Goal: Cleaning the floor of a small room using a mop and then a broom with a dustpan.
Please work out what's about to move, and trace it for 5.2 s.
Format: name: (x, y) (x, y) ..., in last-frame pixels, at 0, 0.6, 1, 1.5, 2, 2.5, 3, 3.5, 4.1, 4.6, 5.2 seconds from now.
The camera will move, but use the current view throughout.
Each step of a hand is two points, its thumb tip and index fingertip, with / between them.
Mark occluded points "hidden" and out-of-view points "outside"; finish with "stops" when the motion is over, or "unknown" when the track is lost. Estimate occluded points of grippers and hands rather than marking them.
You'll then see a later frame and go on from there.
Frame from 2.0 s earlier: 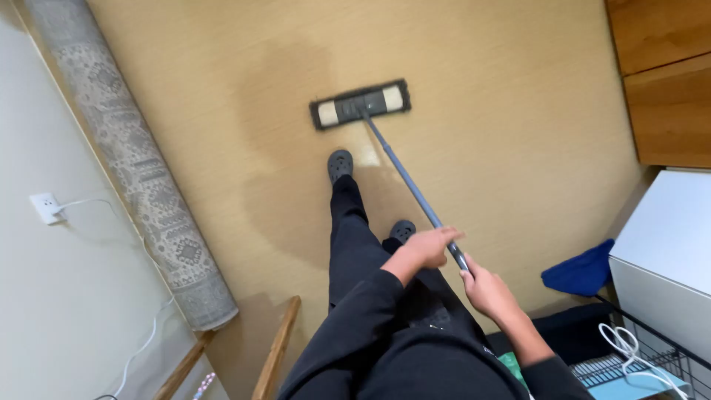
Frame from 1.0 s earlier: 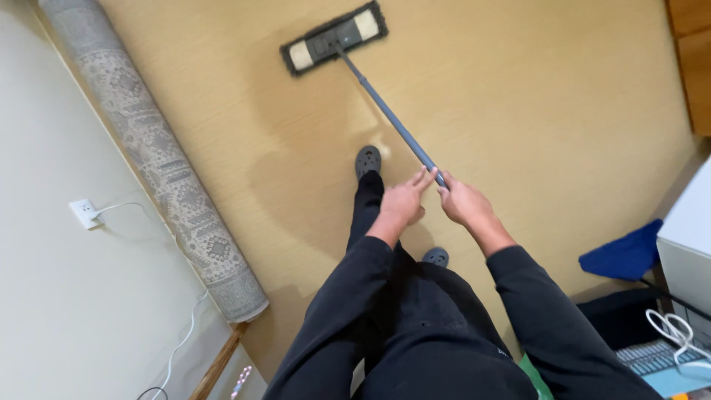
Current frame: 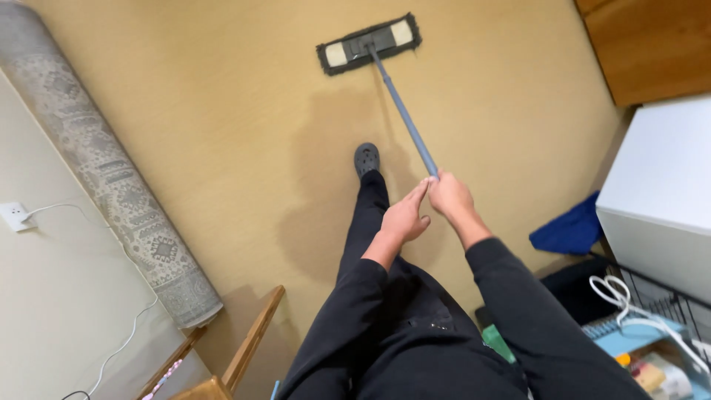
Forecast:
flat mop with blue-gray handle: (389, 83) (410, 33) (443, 112) outside outside (486, 17) outside outside (562, 19) outside outside
left hand: (428, 222)/(428, 178) (461, 177)/(458, 128) (505, 226)/(515, 192) (473, 104)/(471, 66) (468, 64)/(451, 33) (538, 129)/(538, 90) (559, 115)/(566, 73) outside (607, 132)/(617, 100) (585, 75)/(588, 38) (598, 71)/(597, 32)
right hand: (433, 179)/(435, 177) (472, 140)/(476, 130) (517, 217)/(513, 205) (473, 70)/(467, 67) outside (575, 130)/(567, 114) (582, 78)/(575, 70) outside (657, 135)/(647, 121) (606, 17)/(602, 5) (645, 27)/(638, 17)

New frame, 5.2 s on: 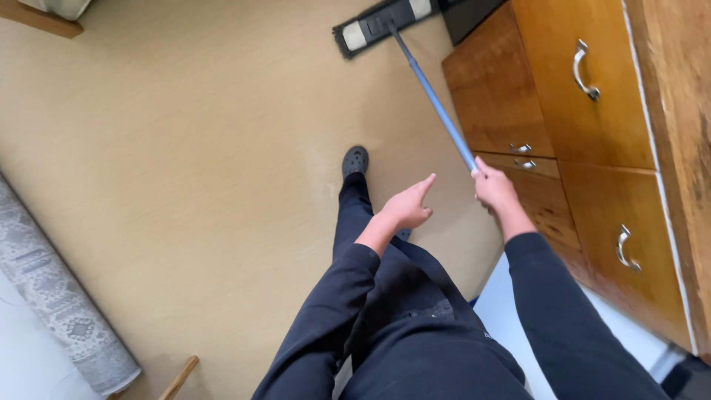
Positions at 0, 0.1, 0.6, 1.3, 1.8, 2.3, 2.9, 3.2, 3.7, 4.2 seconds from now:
flat mop with blue-gray handle: (414, 66) (425, 93) (411, 192) (359, 173) (315, 284) (290, 309) (210, 250) (171, 215) (137, 166) (76, 84)
left hand: (428, 210)/(432, 172) (438, 237)/(451, 199) (447, 312)/(467, 282) (341, 317)/(341, 276) (359, 385)/(377, 352) (349, 384)/(356, 366) (268, 320)/(269, 299) (235, 308)/(237, 276) (195, 255)/(189, 224) (133, 189)/(132, 150)
right hand: (475, 172)/(476, 157) (478, 206)/(479, 191) (460, 321)/(455, 300) (374, 270)/(388, 250) outside/(363, 377) outside/(350, 385) (257, 326)/(264, 308) (233, 289)/(241, 270) (190, 233)/(195, 230) (126, 149)/(130, 151)

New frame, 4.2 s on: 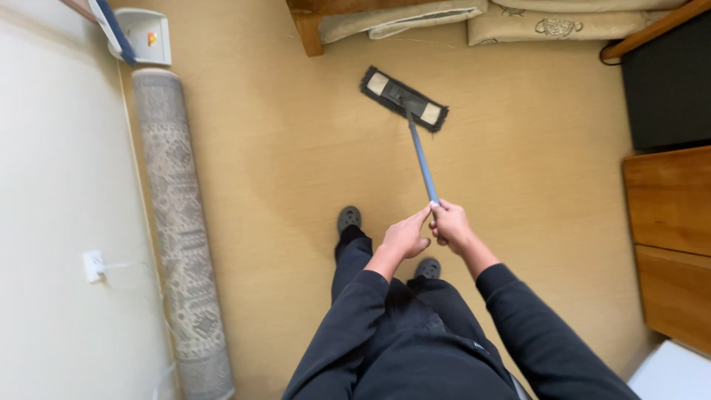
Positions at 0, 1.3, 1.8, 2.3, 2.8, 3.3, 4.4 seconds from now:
flat mop with blue-gray handle: (414, 132) (377, 220) (357, 150) (366, 187) (369, 182) (362, 139) (362, 104)
left hand: (424, 242)/(431, 204) (420, 324)/(433, 301) (399, 235)/(404, 211) (399, 292)/(418, 265) (391, 293)/(408, 266) (377, 235)/(388, 202) (394, 216)/(392, 184)
right hand: (434, 203)/(427, 204) (428, 329)/(430, 317) (400, 224)/(405, 214) (420, 289)/(420, 270) (402, 284)/(406, 270) (392, 221)/(391, 209) (400, 172)/(401, 168)

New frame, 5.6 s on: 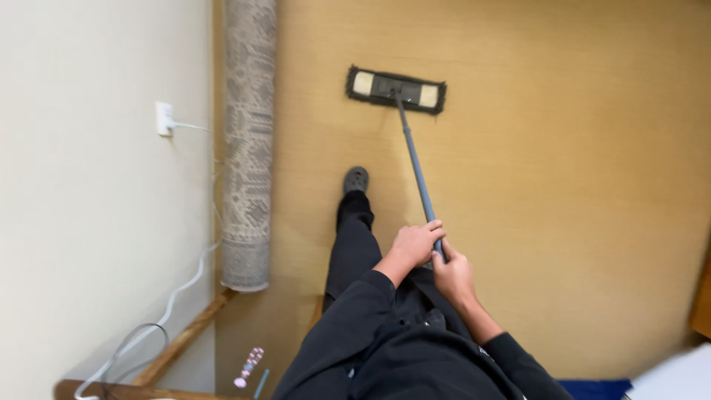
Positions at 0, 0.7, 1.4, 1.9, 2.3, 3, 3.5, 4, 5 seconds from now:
flat mop with blue-gray handle: (408, 133) (383, 53) (340, 109) outside (334, 5) (433, 154) (523, 48) (498, 99) (540, 216)
left hand: (433, 251)/(443, 234) (380, 221)/(374, 195) (384, 221)/(391, 192) (315, 132)/(308, 98) (338, 168)/(338, 136) (378, 275)/(416, 250) (392, 209)/(410, 167) (443, 209)/(472, 180) (469, 292)/(514, 274)
right hand: (435, 250)/(441, 237) (398, 169)/(407, 160) (383, 220)/(390, 208) (337, 80)/(345, 72) (382, 115)/(391, 105) (406, 266)/(416, 257) (484, 142)/(498, 140) (473, 229)/(484, 220) (513, 332)/(508, 314)

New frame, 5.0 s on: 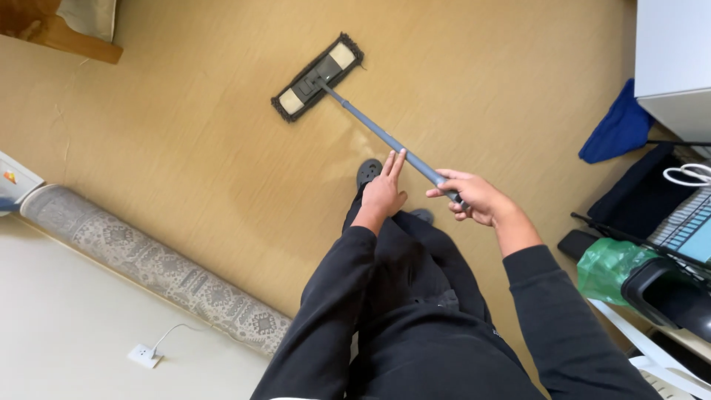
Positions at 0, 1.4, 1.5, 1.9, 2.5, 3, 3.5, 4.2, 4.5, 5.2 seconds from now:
flat mop with blue-gray handle: (349, 107) (538, 142) (526, 131) (542, 149) (586, 196) (494, 113) (521, 155) (573, 196) (506, 137) (551, 189)
left hand: (401, 199)/(402, 150) (529, 183)/(523, 180) (518, 176)/(515, 172) (550, 197)/(531, 195) (549, 224)/(549, 224) (484, 174)/(478, 171) (520, 213)/(506, 209) (556, 237)/(542, 233) (501, 191)/(487, 191) (539, 234)/(525, 228)
right hand: (445, 186)/(435, 177) (583, 229)/(592, 228) (581, 222)/(589, 220) (617, 242)/(606, 247) (618, 247)/(608, 245) (554, 237)/(557, 237) (587, 268)/(574, 269) (622, 273)/(613, 276) (568, 236)/(562, 235) (601, 260)/(591, 265)

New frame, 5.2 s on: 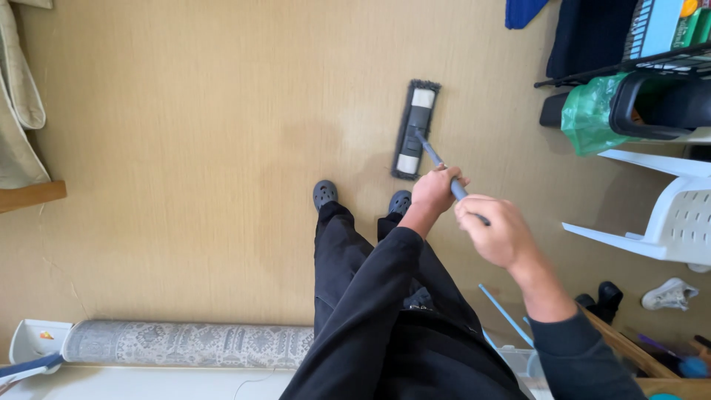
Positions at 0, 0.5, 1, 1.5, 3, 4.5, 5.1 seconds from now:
flat mop with blue-gray handle: (429, 149) (373, 150) (384, 132) (473, 131) (280, 85) outside outside
left hand: (467, 180)/(456, 180) (406, 175)/(397, 176) (435, 155)/(427, 155) (485, 160)/(483, 158) (381, 120)/(370, 108) outside outside
right hand: (464, 214)/(463, 220) (393, 219)/(398, 219) (457, 178)/(449, 187) (479, 171)/(475, 177) (391, 130)/(393, 113) outside outside

